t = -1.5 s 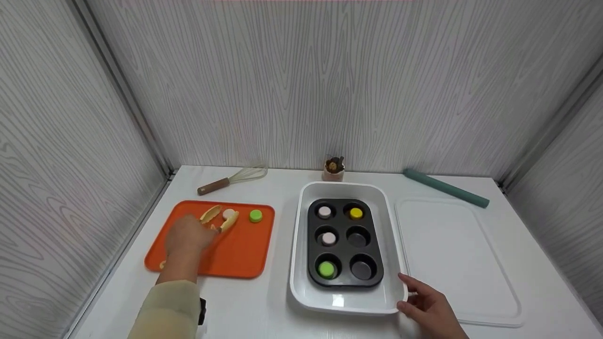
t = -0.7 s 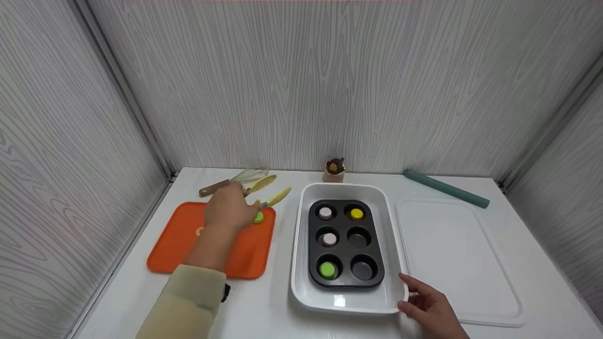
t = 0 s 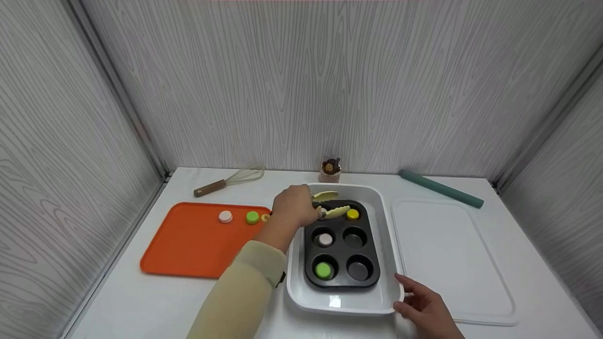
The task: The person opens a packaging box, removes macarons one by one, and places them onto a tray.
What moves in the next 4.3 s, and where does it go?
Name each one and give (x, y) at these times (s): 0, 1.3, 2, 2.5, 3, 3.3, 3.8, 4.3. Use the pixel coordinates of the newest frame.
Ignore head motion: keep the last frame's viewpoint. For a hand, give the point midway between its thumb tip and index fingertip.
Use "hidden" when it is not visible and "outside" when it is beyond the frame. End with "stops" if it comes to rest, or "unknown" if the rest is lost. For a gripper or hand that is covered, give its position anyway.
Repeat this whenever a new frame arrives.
yellow kitchen tongs: (322, 206) (338, 211) (346, 212) (341, 211) (328, 198) (316, 192) (259, 182) (207, 195)
yellow macaron: (352, 214) (352, 214) (352, 211) (351, 209) (343, 194) (332, 185) (282, 170) (225, 182)
left hand: (310, 202) (325, 206) (333, 205) (328, 206) (317, 196) (302, 190) (249, 184) (198, 199)

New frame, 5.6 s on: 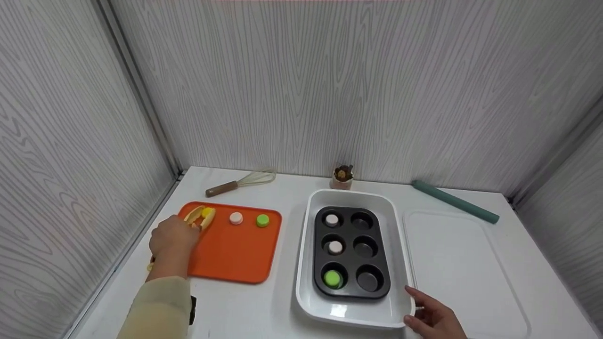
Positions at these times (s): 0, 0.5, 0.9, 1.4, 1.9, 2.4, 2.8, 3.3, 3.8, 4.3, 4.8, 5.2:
yellow kitchen tongs: (195, 220) (199, 210) (251, 217) (297, 257) (311, 270) (323, 273) (320, 274) (314, 268) (289, 254) (250, 259) (231, 270) (230, 273)
green macaron: (332, 278) (332, 278) (332, 278) (332, 278) (332, 278) (332, 278) (332, 276) (334, 267) (315, 247) (276, 247) (256, 257) (253, 264)
left hand: (186, 226) (193, 215) (243, 218) (287, 254) (298, 265) (307, 266) (302, 267) (303, 266) (281, 252) (243, 259) (224, 271) (222, 274)

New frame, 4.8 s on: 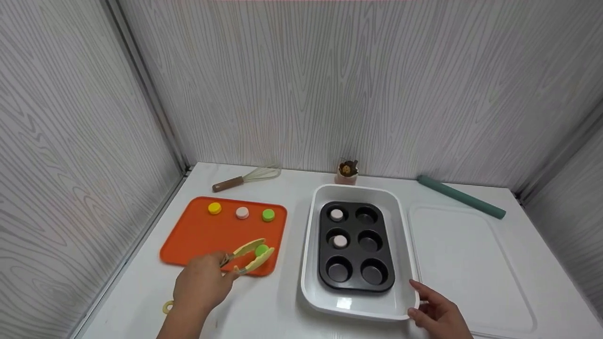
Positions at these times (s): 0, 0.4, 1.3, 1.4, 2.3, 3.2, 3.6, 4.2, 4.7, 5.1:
yellow kitchen tongs: (237, 263) (237, 266) (234, 258) (242, 250) (322, 238) (329, 239) (324, 238) (298, 230) (270, 224) (226, 235)
pale pink macaron: (340, 241) (340, 241) (340, 241) (340, 241) (340, 241) (340, 238) (340, 236) (326, 218) (300, 208) (257, 217)
left hand: (231, 263) (229, 267) (230, 258) (239, 249) (309, 235) (315, 232) (309, 233) (289, 226) (260, 220) (218, 235)

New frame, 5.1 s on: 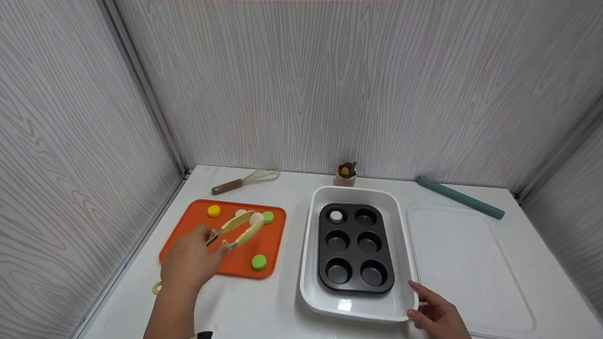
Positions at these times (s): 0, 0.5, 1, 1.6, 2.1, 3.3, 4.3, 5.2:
yellow kitchen tongs: (225, 237) (204, 265) (204, 270) (205, 256) (279, 207) (330, 214) (330, 211) (258, 216)
pale pink macaron: (256, 219) (231, 248) (231, 254) stops
pale pink macaron: (336, 216) (336, 216) (336, 216) (336, 216) (336, 216) (336, 216) (344, 208) (280, 205)
left hand: (217, 237) (195, 266) (193, 273) (200, 253) (271, 204) (318, 205) (316, 206) (250, 214)

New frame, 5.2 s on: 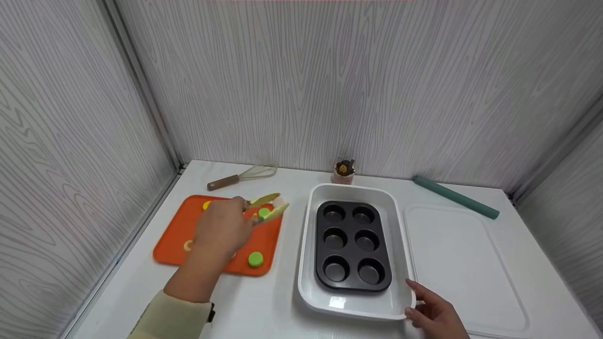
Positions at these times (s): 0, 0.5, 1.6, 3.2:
yellow kitchen tongs: (256, 213) (190, 230) (170, 262) (184, 256)
pale pink macaron: (279, 202) (220, 213) (196, 245) (195, 246)
left hand: (248, 211) (179, 231) (158, 262) unknown

